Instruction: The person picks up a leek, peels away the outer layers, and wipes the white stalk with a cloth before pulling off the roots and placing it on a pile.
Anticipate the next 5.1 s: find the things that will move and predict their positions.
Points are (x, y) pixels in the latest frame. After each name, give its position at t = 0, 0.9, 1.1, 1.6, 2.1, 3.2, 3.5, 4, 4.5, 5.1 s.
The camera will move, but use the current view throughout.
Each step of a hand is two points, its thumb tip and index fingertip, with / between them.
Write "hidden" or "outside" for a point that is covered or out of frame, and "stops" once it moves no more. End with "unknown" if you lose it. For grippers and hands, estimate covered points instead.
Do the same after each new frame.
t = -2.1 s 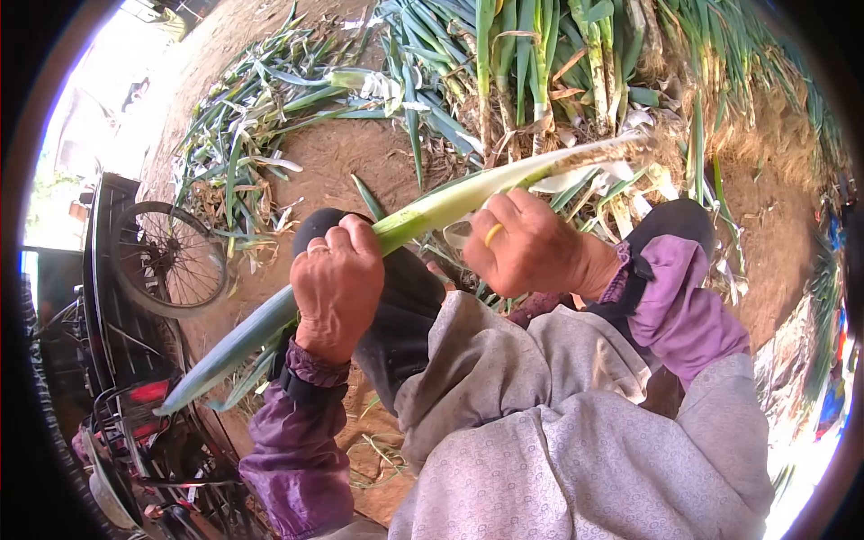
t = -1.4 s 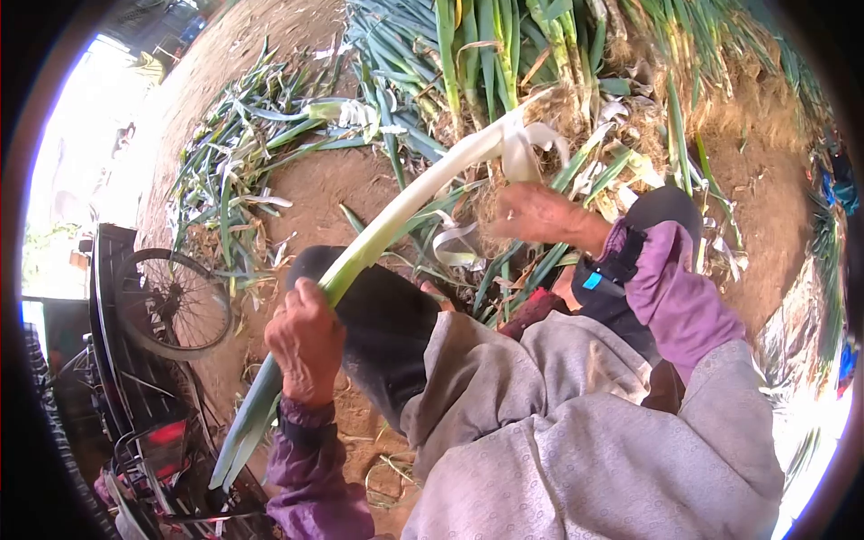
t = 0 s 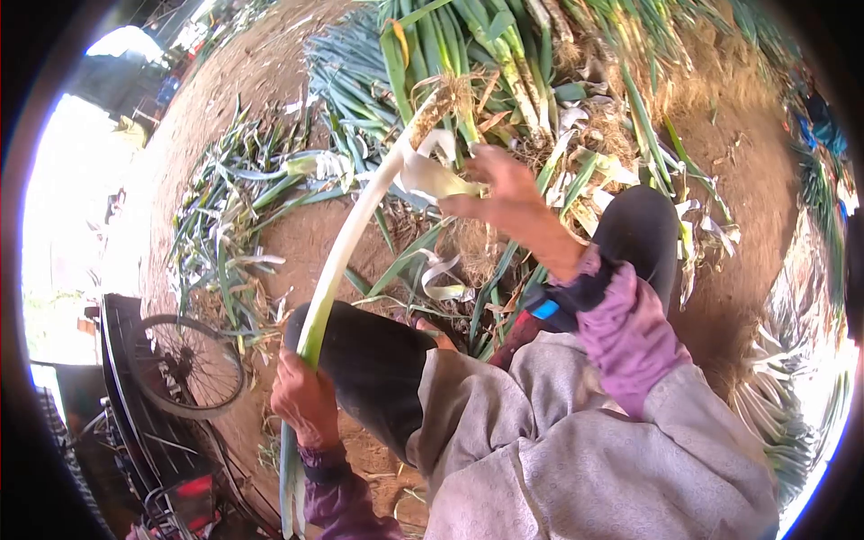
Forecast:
long leek with white stalk: (337, 259) (383, 288) (418, 291) (363, 281) (347, 290) (380, 287) (379, 290) (323, 347) (310, 368) (315, 370)
pale strip of leek skin: (432, 175) (474, 201) (495, 188) (508, 166) hidden hidden hidden hidden hidden hidden
left hand: (306, 364)/(290, 353) (329, 403)/(310, 388) (355, 421)/(337, 402) (361, 438)/(348, 426) (373, 441)/(362, 434) (292, 431)/(259, 430) (289, 431)/(254, 427) (257, 439)/(242, 430) (265, 453)/(247, 440) (278, 458)/(253, 439)
right hand: (447, 202)/(470, 172) (493, 139)/(480, 144) (520, 128)/(516, 131) (518, 139)/(521, 140) (447, 123)/(457, 108) (501, 151)/(483, 150) (500, 157)/(486, 163) (513, 176)/(486, 138) (488, 193)/(462, 145) (481, 191)/(461, 159)

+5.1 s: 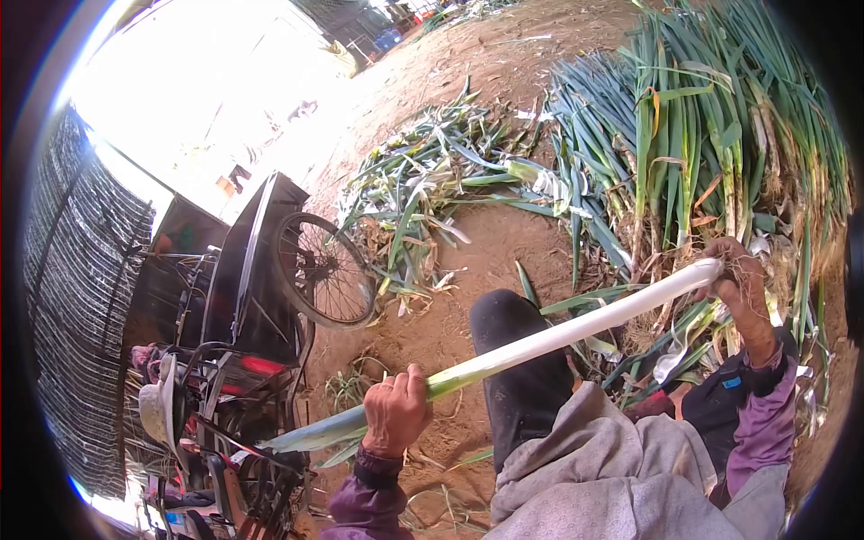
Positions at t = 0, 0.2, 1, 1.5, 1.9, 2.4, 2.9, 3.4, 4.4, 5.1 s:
long leek with white stalk: (543, 343) (543, 343) (556, 353) (607, 353) (608, 350) (591, 351) (572, 361) (563, 364) (568, 371) (579, 385)
left hand: (420, 395)/(414, 368) (422, 397)/(417, 369) (440, 419)/(443, 399) (482, 458)/(471, 445) (480, 457)/(477, 444) (481, 440)/(478, 422) (469, 429)/(466, 418) (468, 433)/(460, 421) (473, 439)/(466, 428) (484, 464)/(482, 450)
right hand: (718, 280)/(710, 251) (719, 272)/(713, 248) (710, 281)/(699, 250) (709, 281)/(695, 256) (703, 281)/(695, 253) (692, 286)/(696, 245) (698, 280)/(701, 241) (702, 279)/(706, 235) (700, 282)/(698, 240) (709, 273)/(704, 238)

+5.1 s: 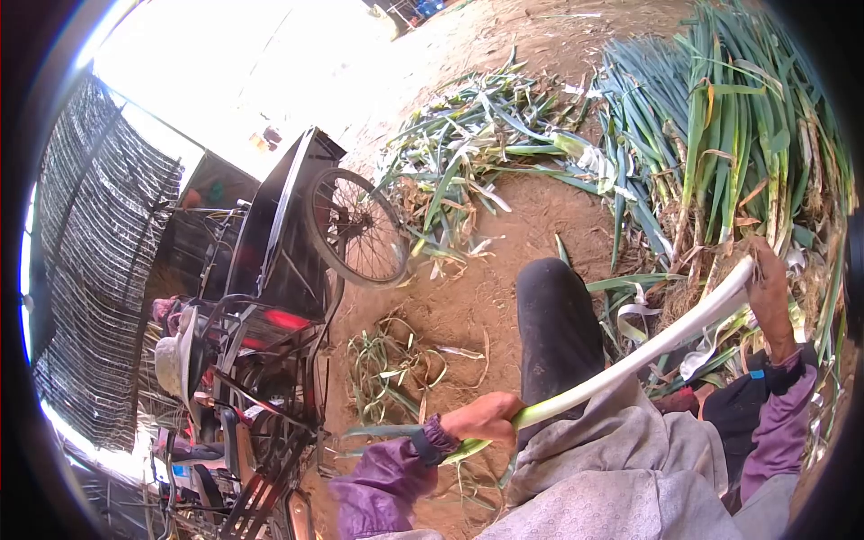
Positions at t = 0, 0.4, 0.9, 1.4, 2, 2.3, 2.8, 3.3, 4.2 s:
long leek with white stalk: (621, 369) (620, 359) (619, 315) (639, 298) (650, 317) (645, 313) (647, 316) (653, 315) (657, 303)
left hand: (514, 441)/(512, 426) (515, 431)/(510, 416) (492, 368)/(493, 362) (488, 339)/(463, 319) (497, 351)/(491, 338) (485, 348)/(483, 339) (481, 352)/(483, 341) (492, 353)/(498, 339) (476, 352)/(458, 317)
right hand: (755, 274)/(754, 237) (750, 283)/(749, 236) (742, 274)/(746, 246) (753, 276)/(757, 251) (756, 276)/(756, 252) (755, 283)/(747, 256) (755, 275)/(746, 250) (761, 273)/(756, 252) (771, 285)/(765, 225)

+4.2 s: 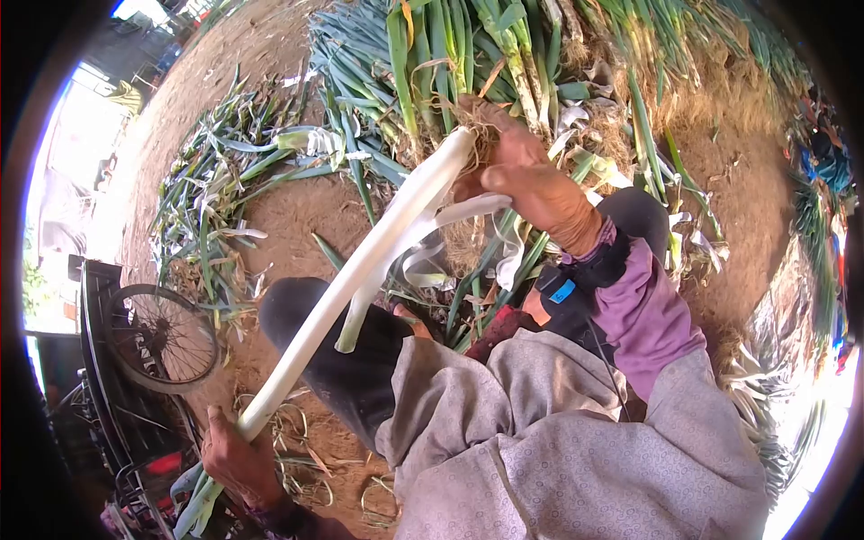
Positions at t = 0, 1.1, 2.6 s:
long leek with white stalk: (343, 289) (346, 300) (359, 305)
left hand: (248, 424)/(210, 406) (247, 440)/(225, 421) (324, 464)/(315, 454)
right hand: (489, 173)/(465, 105) (469, 174)/(461, 135) (489, 150)/(468, 102)

